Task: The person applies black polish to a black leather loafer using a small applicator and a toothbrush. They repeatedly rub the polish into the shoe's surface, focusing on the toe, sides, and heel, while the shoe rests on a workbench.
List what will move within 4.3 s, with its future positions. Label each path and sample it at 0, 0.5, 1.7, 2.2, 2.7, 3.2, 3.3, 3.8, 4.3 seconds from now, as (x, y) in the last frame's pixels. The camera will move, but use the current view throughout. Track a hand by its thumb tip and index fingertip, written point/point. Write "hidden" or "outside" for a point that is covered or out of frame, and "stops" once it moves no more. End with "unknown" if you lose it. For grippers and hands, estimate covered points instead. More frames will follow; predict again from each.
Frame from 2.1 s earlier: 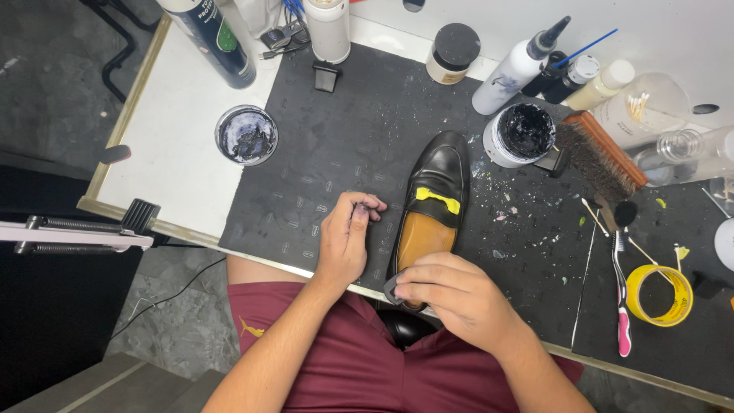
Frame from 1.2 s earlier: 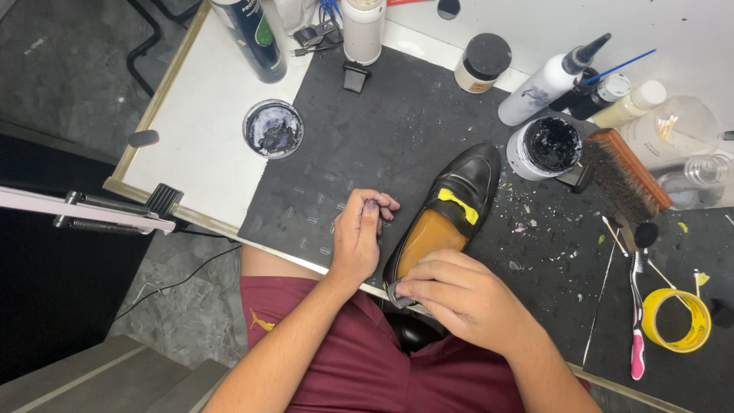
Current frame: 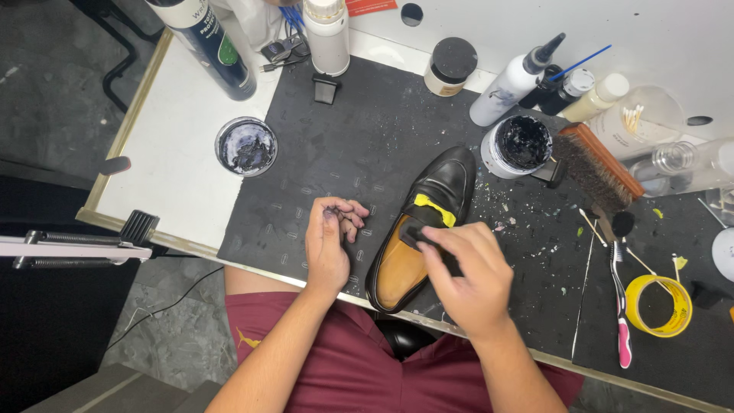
black leather loafer: (424, 225) (435, 224) (419, 237) (425, 250) stops
small black sponge applicator: (415, 235) (559, 258) (533, 134) (512, 225) (487, 244) (478, 260) (483, 248) (485, 237) (464, 256)
left hand: (330, 210)/(347, 209) (487, 299)/(453, 252) (413, 216)/(414, 200) (442, 223)/(439, 198) (449, 216)/(455, 191) (437, 212)/(446, 185) (437, 213)/(448, 187) (430, 196)/(449, 184) (423, 190)/(438, 178)
right hand: (427, 247)/(434, 234) (563, 265)/(584, 252) (534, 146)/(544, 127) (519, 236)/(520, 210) (492, 262)/(490, 245) (489, 271)/(481, 253) (500, 265)/(490, 247) (491, 251)/(495, 233) (486, 270)/(472, 254)

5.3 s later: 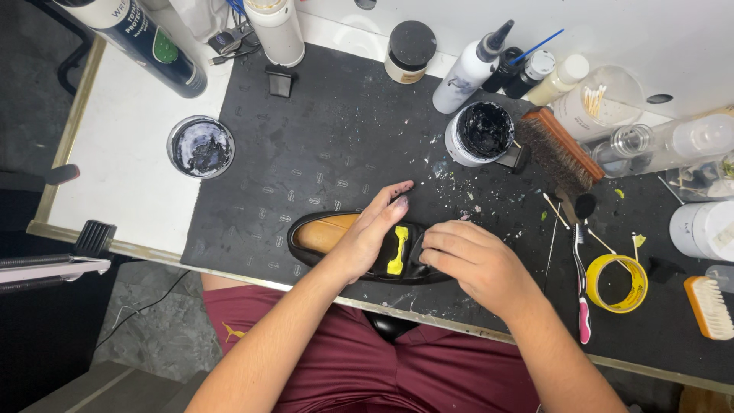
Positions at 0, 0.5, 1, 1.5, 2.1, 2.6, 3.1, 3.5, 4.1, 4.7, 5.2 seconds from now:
black leather loafer: (381, 248) (382, 249) (380, 246) (384, 233) (385, 233) (387, 238) (387, 240) (388, 242) (390, 248) (391, 255) (390, 249)
small black sponge applicator: (420, 255) (439, 255) (457, 255) (434, 252) (435, 253) (460, 239) (453, 230) (439, 239) (437, 231) (439, 233) (458, 243)
left hand: (400, 200)/(413, 186) (401, 200)/(410, 178) (410, 211)/(396, 182) (383, 191)/(393, 175) (380, 186)/(393, 175) (391, 201)/(389, 171) (379, 194)/(392, 172) (378, 193)/(393, 173) (386, 200)/(395, 178) (388, 203)/(398, 182) (371, 190)/(398, 186)
right hand: (440, 272)/(427, 258) (437, 296)/(423, 277) (453, 259)/(466, 247) (431, 255)/(438, 244) (436, 254)/(444, 243) (458, 243)/(468, 234) (445, 237)/(454, 230) (430, 241)/(441, 238) (430, 231)/(441, 228) (436, 239)/(441, 223) (467, 250)/(462, 236)

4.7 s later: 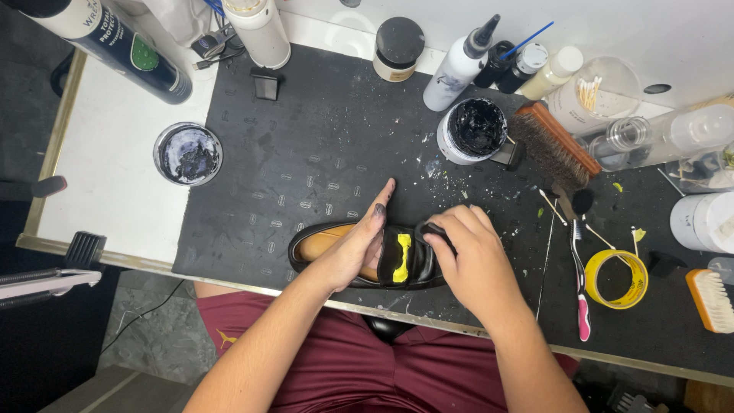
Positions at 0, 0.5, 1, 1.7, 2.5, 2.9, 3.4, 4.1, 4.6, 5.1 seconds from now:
small black sponge applicator: (430, 232) (449, 241) (458, 253) (451, 234) (414, 232) (416, 251) (417, 270) (421, 260) (419, 270) (420, 244)
left hand: (376, 204)/(388, 182) (358, 191)/(389, 185) (366, 190)/(389, 177) (364, 200)/(389, 181) (351, 191)/(382, 178) (353, 192)/(382, 182) (352, 191)/(376, 180) (359, 195)/(380, 183) stops
right hand: (427, 238)/(431, 222) (458, 248)/(453, 235) (477, 260)/(463, 249) (454, 244)/(455, 228) (421, 243)/(419, 228) (432, 260)/(420, 249) (432, 285)/(422, 266) (414, 261)/(429, 267) (413, 269)/(429, 279) (412, 248)/(423, 250)

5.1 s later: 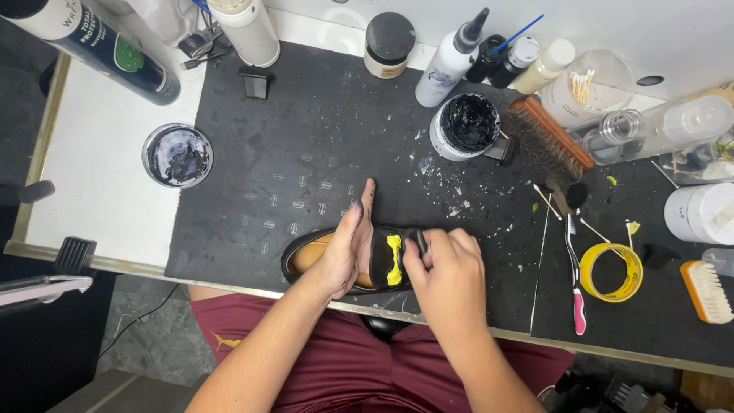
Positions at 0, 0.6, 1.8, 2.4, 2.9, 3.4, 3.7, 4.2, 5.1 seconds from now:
black leather loafer: (378, 259) (378, 252) (392, 267) (388, 265) (388, 265) (388, 265) (401, 268) (398, 261) (394, 222)
small black sponge applicator: (417, 243) (437, 259) (483, 191) (536, 193) (518, 221) stops
pink and white toothbrush: (575, 273) (575, 273) (575, 273) (575, 273) (575, 273) (590, 268) (638, 225) (565, 133) (443, 245)
left hand: (355, 197)/(372, 183) (355, 197)/(369, 183) (394, 271)/(378, 191) (332, 259)/(385, 222) unknown
right hand: (409, 248)/(421, 249) (433, 262)/(443, 255) (489, 202)/(495, 184) (533, 198)/(550, 175) (571, 273)/(597, 259) (578, 268)/(591, 264) (580, 230)/(577, 217) (527, 145)/(522, 137) (431, 263)/(432, 252)

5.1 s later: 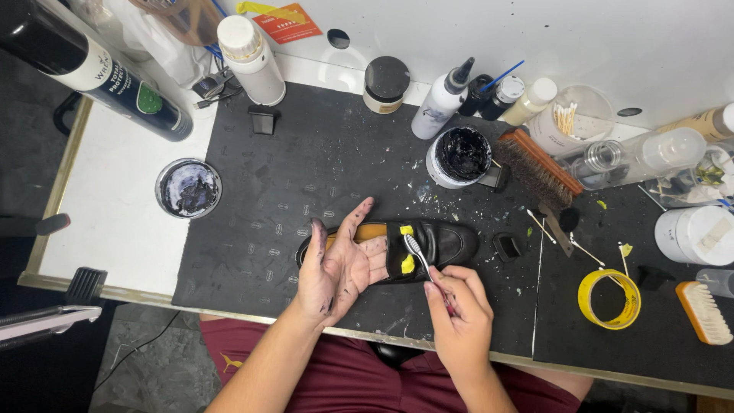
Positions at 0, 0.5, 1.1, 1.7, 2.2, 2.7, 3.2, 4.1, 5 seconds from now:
black leather loafer: (390, 250) (389, 251) (388, 251) (389, 272) (389, 271) (392, 272) (394, 273) (390, 258) (395, 255)
pink and white toothbrush: (432, 275) (414, 293) (407, 275) (488, 168) (455, 247) (439, 281) (448, 273) (413, 304) (428, 288)
left hand: (312, 218)/(374, 198) (302, 212)/(376, 193) (313, 212)/(378, 197) (348, 220)/(380, 207) (336, 218)/(372, 207) (333, 217)/(373, 208) (327, 219)/(372, 207) (311, 209)/(362, 198) (312, 207)/(371, 193)
right hand: (428, 289)/(429, 278) (414, 300)/(414, 289) (416, 289)/(416, 281) (495, 175)/(499, 159) (471, 267)/(467, 246) (438, 297)/(441, 285) (435, 290)/(437, 279) (416, 315)/(419, 306) (423, 300)/(428, 294)

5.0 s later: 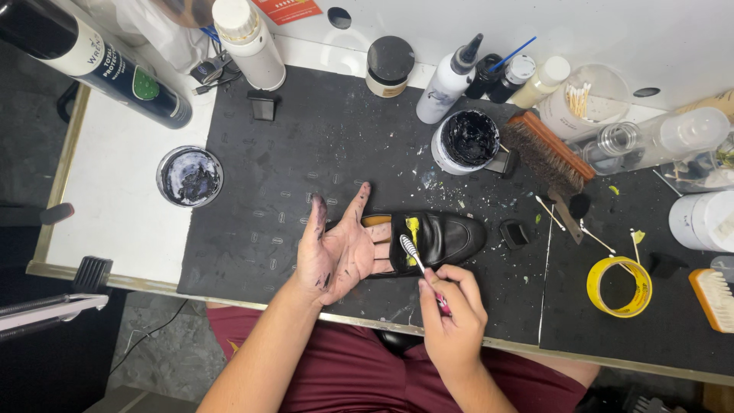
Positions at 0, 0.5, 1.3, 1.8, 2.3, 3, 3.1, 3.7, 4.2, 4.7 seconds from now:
black leather loafer: (397, 243) (399, 245) (400, 243) (397, 245) (398, 246) (399, 245) (399, 247) (401, 240) (399, 264) (410, 261)
pink and white toothbrush: (428, 276) (423, 262) (418, 274) (413, 279) (413, 281) (433, 298) (437, 302) (437, 301) (478, 267) (599, 226)
left hand: (310, 194)/(373, 180) (314, 195)/(372, 183) (323, 204)/(363, 185) (327, 204)/(356, 187) (322, 201)/(358, 187) (320, 199)/(359, 185) (322, 201)/(359, 186) (318, 205)/(357, 185) (342, 205)/(372, 198) (356, 206)/(388, 198)
right hand: (426, 289)/(431, 284) (424, 275)/(425, 268) (413, 288)/(419, 282) (407, 293)/(415, 284) (408, 296)/(414, 293) (432, 307)/(432, 298) (436, 309)/(437, 304) (430, 316)/(432, 308) (475, 275)/(470, 269) (593, 245)/(601, 221)

